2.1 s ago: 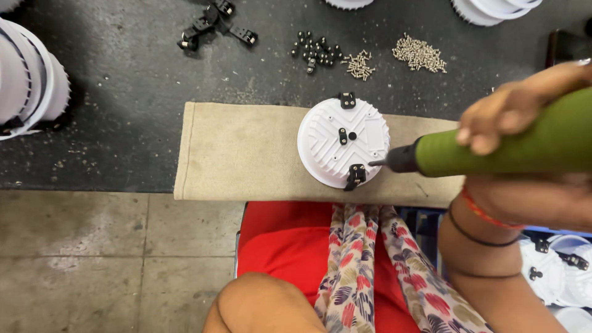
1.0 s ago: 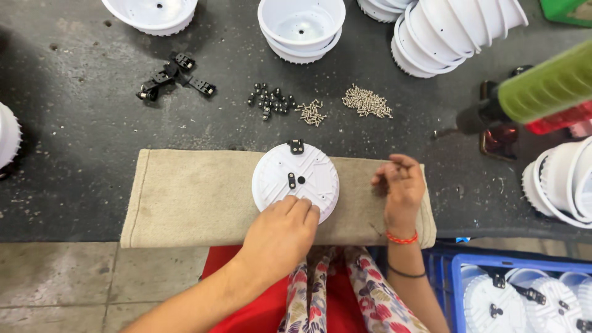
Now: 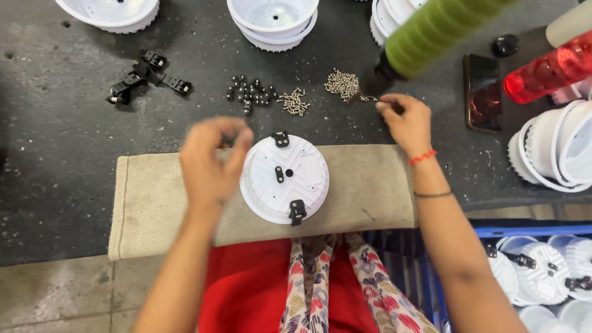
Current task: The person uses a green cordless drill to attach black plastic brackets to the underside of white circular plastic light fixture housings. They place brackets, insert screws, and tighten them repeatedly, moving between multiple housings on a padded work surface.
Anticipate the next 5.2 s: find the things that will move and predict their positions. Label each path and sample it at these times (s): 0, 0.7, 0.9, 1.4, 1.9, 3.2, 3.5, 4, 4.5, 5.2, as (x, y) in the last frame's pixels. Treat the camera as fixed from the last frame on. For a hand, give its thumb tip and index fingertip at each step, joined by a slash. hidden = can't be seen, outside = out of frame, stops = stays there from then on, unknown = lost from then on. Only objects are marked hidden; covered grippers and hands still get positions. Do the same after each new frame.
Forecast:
white round housing with black brackets: (285, 179) (297, 172) (298, 173) (299, 175) (303, 173) (307, 171) stops
small silver screw: hidden hidden hidden (378, 100) (307, 203) (306, 202) (301, 202) (303, 200) stops
left hand: (251, 134)/(243, 128) (327, 216)/(290, 158) (328, 219)/(291, 159) (328, 221)/(291, 162) (328, 217)/(296, 159) (333, 219)/(301, 157) (333, 216)/(301, 154) (337, 217)/(302, 155) (338, 217)/(303, 154) (337, 209)/(302, 153)
right hand: (381, 103)/(383, 100) (380, 95)/(383, 91) (383, 99)/(382, 96) (383, 102)/(386, 97) (327, 210)/(328, 203) (328, 205)/(328, 196) (328, 210)/(322, 201) (332, 204)/(322, 197) (334, 199)/(327, 188) (332, 202)/(325, 194)

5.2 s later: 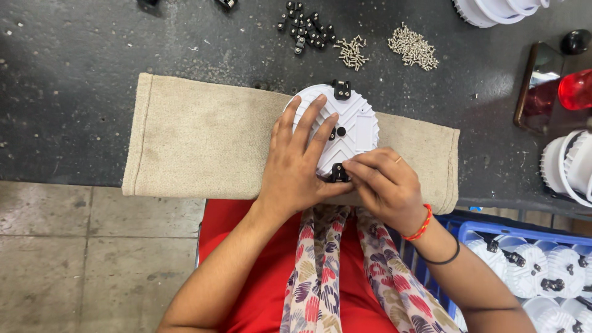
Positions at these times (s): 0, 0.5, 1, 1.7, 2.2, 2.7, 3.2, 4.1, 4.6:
green electric drill: hidden hidden hidden outside outside outside (557, 133) (482, 171) (478, 165)
white round housing with black brackets: (335, 132) (336, 132) (333, 129) (321, 132) (318, 130) (320, 130) (329, 129) (340, 131) (341, 131)
left hand: (353, 180)/(334, 114) (356, 181)/(336, 114) (351, 177)/(330, 111) (339, 178)/(319, 114) (334, 176)/(315, 113) (336, 177)/(317, 112) (349, 180)/(326, 115) (351, 183)/(338, 114) (354, 184)/(340, 115)
right hand: (351, 173)/(348, 163) (369, 186)/(352, 170) unknown

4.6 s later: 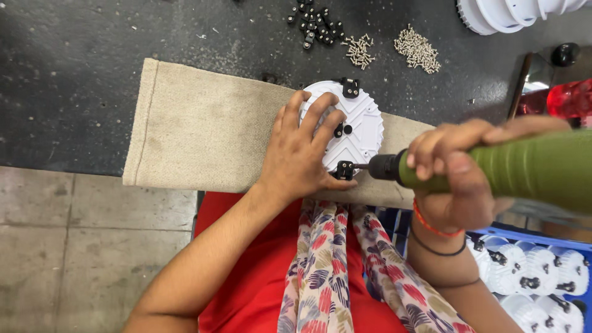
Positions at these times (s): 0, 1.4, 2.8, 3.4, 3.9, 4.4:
green electric drill: (490, 168) (523, 135) (505, 152) (502, 152) (521, 145) (511, 147)
white round housing with black brackets: (340, 129) (314, 101) (332, 123) (340, 122) stops
small silver screw: (350, 166) (322, 129) (355, 158) stops
left hand: (350, 182)/(340, 113) (295, 147)/(284, 137) (337, 167)/(332, 196) (343, 167)/(340, 191) stops
right hand: (470, 160)/(504, 135) outside/(565, 120) outside/(508, 138) outside/(515, 129) outside outside/(586, 119)

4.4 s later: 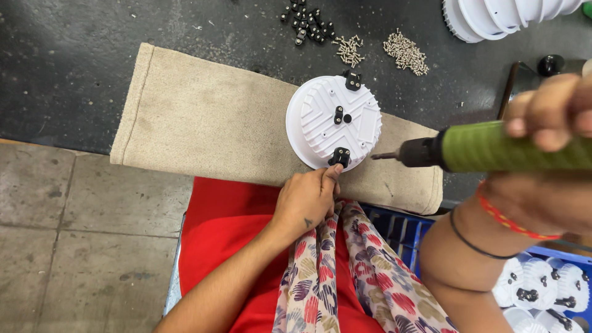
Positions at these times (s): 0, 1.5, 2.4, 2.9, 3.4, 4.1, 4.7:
green electric drill: (500, 148) (504, 117) (467, 65) stops
white round housing with black brackets: (334, 123) (327, 118) outside outside outside outside outside
left hand: (337, 165)/(333, 195) (326, 148)/(320, 168) outside outside outside (103, 57)/outside (337, 229)/(349, 218)
right hand: outside/(570, 118) outside/(530, 103) (427, 98)/(416, 98) (409, 103)/(400, 104) (399, 106)/(392, 109) (398, 108)/(392, 110) (395, 115)/(390, 115)

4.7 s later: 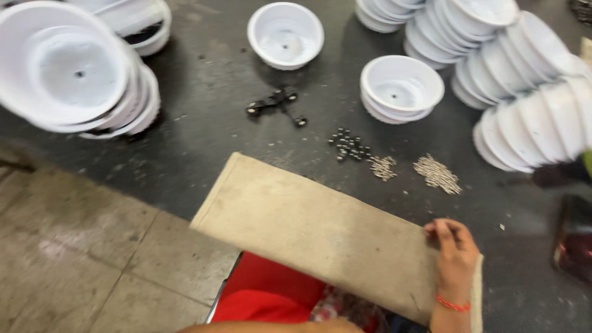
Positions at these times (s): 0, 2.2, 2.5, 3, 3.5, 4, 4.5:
green electric drill: (566, 173) hidden (573, 128) (545, 202) (524, 243) (528, 229) (511, 230)
white round housing: (402, 84) (344, 227) (347, 233) stops
left hand: outside/(382, 329) (344, 273)/(340, 205) (362, 283)/(336, 217) (363, 279)/(342, 236) (340, 132)/(339, 125) (336, 145)/(339, 138) (346, 141)/(344, 138)

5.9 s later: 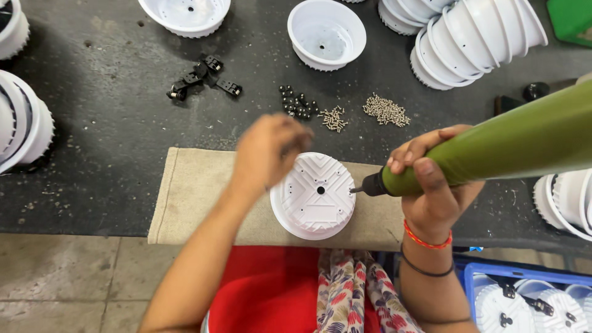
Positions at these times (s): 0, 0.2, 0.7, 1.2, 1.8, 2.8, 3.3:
green electric drill: (481, 150) (476, 150) (473, 150) (460, 137) (454, 140) (446, 139) (484, 119)
small black oval bracket: (289, 148) (322, 178) (324, 182) (328, 182) (329, 183) (330, 181) (321, 172)
left hand: (298, 144)/(305, 134) (319, 180)/(319, 171) (313, 193)/(321, 184) (316, 191)/(324, 184) (319, 190)/(323, 183) (304, 178)/(306, 161) (307, 161)/(313, 140)
right hand: (423, 162)/(441, 139) (416, 162)/(436, 140) (414, 157)/(433, 135) (396, 142)/(417, 126) (380, 144)/(408, 130) (381, 142)/(406, 125) (480, 133)/(474, 101)

